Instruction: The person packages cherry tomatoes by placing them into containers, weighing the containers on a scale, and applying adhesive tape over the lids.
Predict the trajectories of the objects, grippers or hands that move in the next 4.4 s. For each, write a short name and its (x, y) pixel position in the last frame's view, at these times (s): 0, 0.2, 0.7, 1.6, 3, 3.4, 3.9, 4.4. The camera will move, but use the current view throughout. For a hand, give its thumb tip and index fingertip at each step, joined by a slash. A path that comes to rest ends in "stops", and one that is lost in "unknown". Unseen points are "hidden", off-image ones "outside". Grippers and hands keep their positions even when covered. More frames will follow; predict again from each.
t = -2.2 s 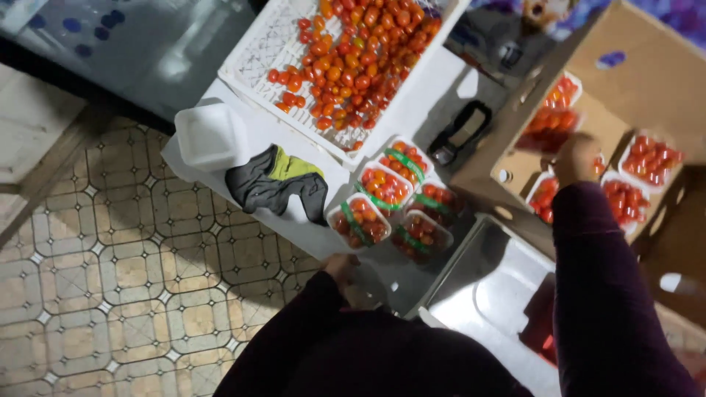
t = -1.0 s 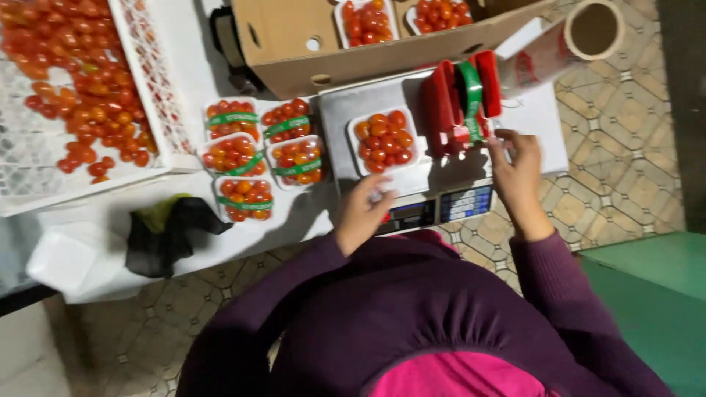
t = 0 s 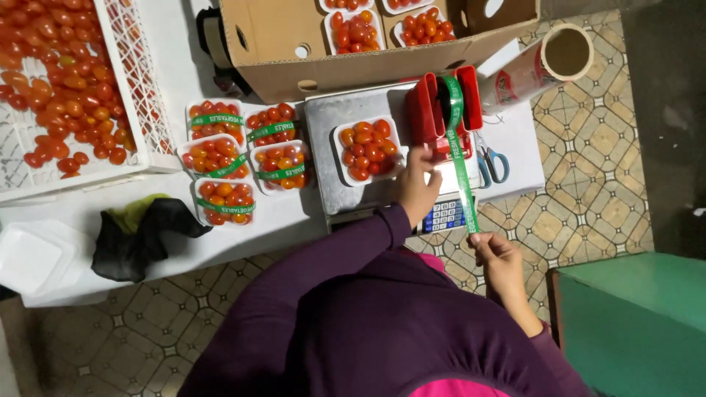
white tray of cherry tomatoes: (367, 150) (367, 150) (367, 150) (367, 150) (367, 150) (371, 153) (372, 164) (355, 218)
strip of green printed tape: (464, 190) (466, 196) (465, 197) (394, 139) (375, 150) (374, 151) (366, 169) (358, 229)
left hand: (440, 173)/(434, 155) (463, 166)/(456, 168) (465, 165)/(458, 166) (392, 123)/(384, 106) (368, 126)/(364, 123) (368, 123)/(364, 125) (352, 135)/(349, 136) (324, 186)/(332, 181)
right hand: (472, 235)/(471, 243) (469, 235)/(469, 242) (468, 235)/(469, 237) (402, 185)/(418, 172) (378, 180)/(401, 180) (376, 180)/(401, 182) (395, 200)/(417, 176) (386, 254)/(380, 192)

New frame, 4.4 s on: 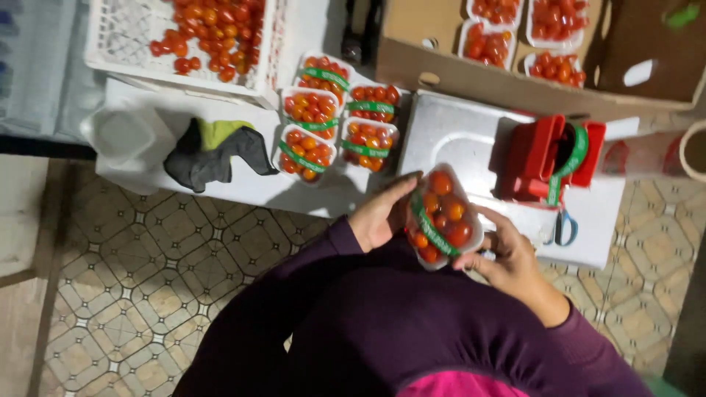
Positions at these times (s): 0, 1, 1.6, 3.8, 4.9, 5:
white tray of cherry tomatoes: (442, 217) (332, 238) (309, 224) (366, 178) stops
white tray of cherry tomatoes: (487, 46) (487, 46) (487, 46) (481, 45) (456, 170) (456, 170)
strip of green printed tape: (430, 228) (334, 251) (310, 228) (359, 191) stops
left hand: (417, 175)/(423, 173) (304, 222)/(323, 231) (298, 207)/(312, 210) (285, 228)/(286, 227) (483, 221)/(486, 201) (517, 229)/(517, 202)
right hand: (457, 263)/(476, 204) (389, 256)/(376, 199) (332, 197)/(326, 191) (491, 16)/(496, 23) (538, 211)/(554, 206) (548, 200)/(555, 199)

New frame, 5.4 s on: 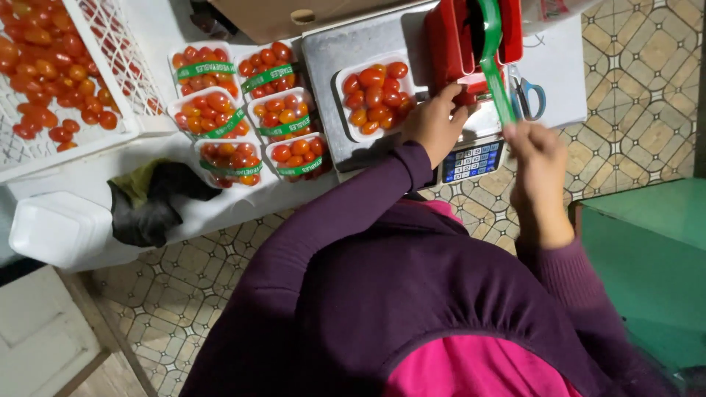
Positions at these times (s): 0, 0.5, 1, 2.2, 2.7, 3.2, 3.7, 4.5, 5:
white tray of cherry tomatoes: (377, 98) (377, 98) (377, 98) (377, 98) (377, 98) (377, 98) (375, 102) (350, 177) (306, 154)
strip of green printed tape: (500, 97) (491, 148) (492, 146) (382, 95) (378, 96) (378, 99) (378, 101) (370, 169) (318, 144)
left hand: (466, 110)/(462, 88) (492, 116)/(481, 117) (496, 107)/(487, 111) (371, 59)/(367, 56) (367, 61)/(366, 61) (367, 60)/(366, 69) (364, 60)/(364, 57) (317, 154)/(334, 162) (258, 160)/(280, 150)
right hand: (505, 125)/(506, 141) (494, 188)/(493, 194) (490, 183)/(500, 171) (397, 144)/(421, 135) (389, 141)/(415, 129) (386, 136)/(407, 125) (385, 138)/(408, 127) (388, 199)/(392, 158) (339, 165)/(340, 129)

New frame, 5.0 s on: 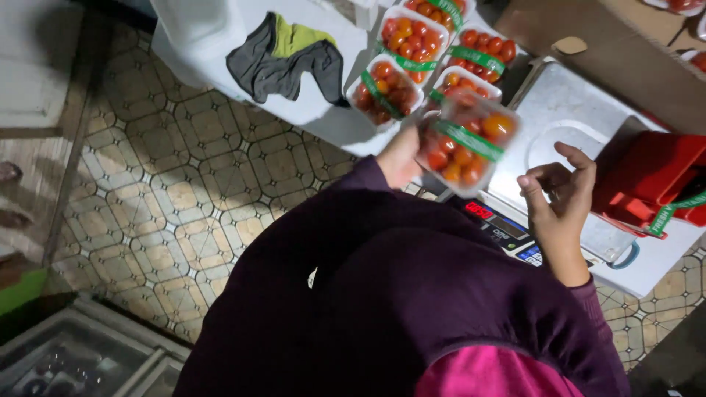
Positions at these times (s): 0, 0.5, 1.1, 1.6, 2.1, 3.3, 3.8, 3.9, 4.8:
white tray of cherry tomatoes: (468, 141) (467, 54) (459, 65) stops
white tray of cherry tomatoes: hidden outside outside outside outside (562, 158) stops
strip of green printed tape: (468, 140) (472, 44) (463, 55) stops
strip of green printed tape: hidden hidden hidden hidden hidden (659, 218) (631, 283) (618, 293) (582, 269)
left hand: (430, 112)/(450, 119) (433, 29)/(445, 29) (344, 107)/(332, 90) (288, 213)/(284, 209) (321, 159)/(320, 154) (620, 243)/(630, 216) (614, 235)/(617, 219) (612, 235)/(618, 220) (615, 249)/(607, 243)
right hand: (523, 177)/(558, 153) (566, 171)/(577, 161) outside outside outside (656, 226)/(645, 226) (615, 325)/(607, 335) (600, 333)/(592, 340) (551, 299)/(548, 303)

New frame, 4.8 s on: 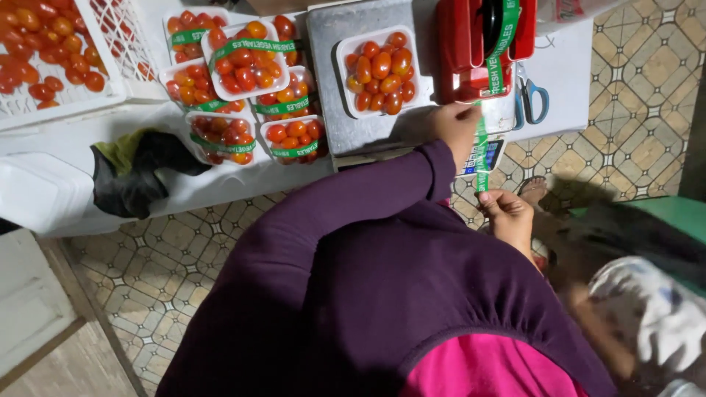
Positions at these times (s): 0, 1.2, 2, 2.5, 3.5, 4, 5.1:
white tray of cherry tomatoes: (378, 73) (378, 73) (382, 75) (400, 108) (276, 175) (219, 172) (149, 155)
strip of green printed tape: (481, 149) (380, 66) (383, 78) (383, 112) (282, 185) (219, 174) (146, 151)
left hand: (490, 113)/(484, 110) (367, 17)/(366, 17) (372, 28)/(368, 28) (371, 62)/(372, 34) (224, 181)/(256, 183) (175, 169)/(163, 157) (127, 169)/(132, 164)
right hand: (478, 193)/(479, 198) (392, 122)/(414, 113) (388, 119)/(409, 114) (418, 159)/(441, 135) (321, 169)/(308, 135) (213, 160)/(220, 143) (242, 13)/outside

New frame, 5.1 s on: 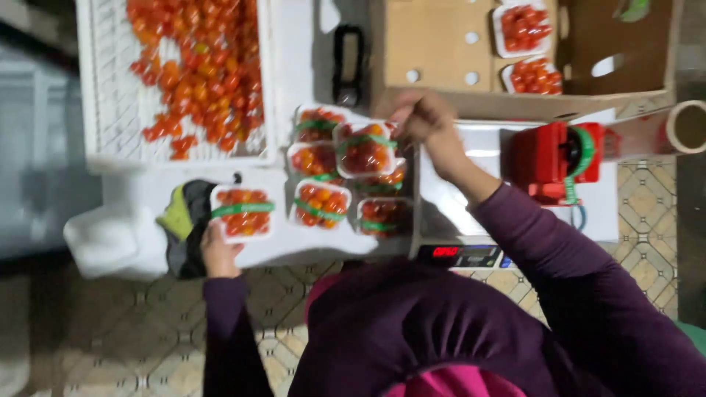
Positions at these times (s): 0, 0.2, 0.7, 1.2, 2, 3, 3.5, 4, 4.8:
white tray of cherry tomatoes: (243, 213) (253, 206) stops
white tray of cherry tomatoes: (522, 30) (511, 31) (506, 48) (480, 38) (452, 181) (465, 181) stops
strip of green printed tape: (243, 208) (253, 204) stops
strip of green printed tape: hidden hidden hidden hidden hidden (559, 176) (584, 255) (556, 250) (565, 252)
left hand: (220, 222)/(221, 219) (224, 215)/(223, 213) (257, 268)/(251, 257) (267, 305)/(254, 284) (310, 240)/(308, 227) (549, 208)/(545, 190) (548, 208)/(542, 195) (575, 214)/(551, 211) (572, 215)/(556, 214)
right hand: (403, 124)/(397, 103) (518, 14)/outside (521, 24)/(531, 27) (478, 21)/(502, 7) (477, 176)/(484, 166) (554, 180)/(551, 185) (592, 297)/(590, 303) (550, 288)/(549, 290) (572, 290)/(596, 279)

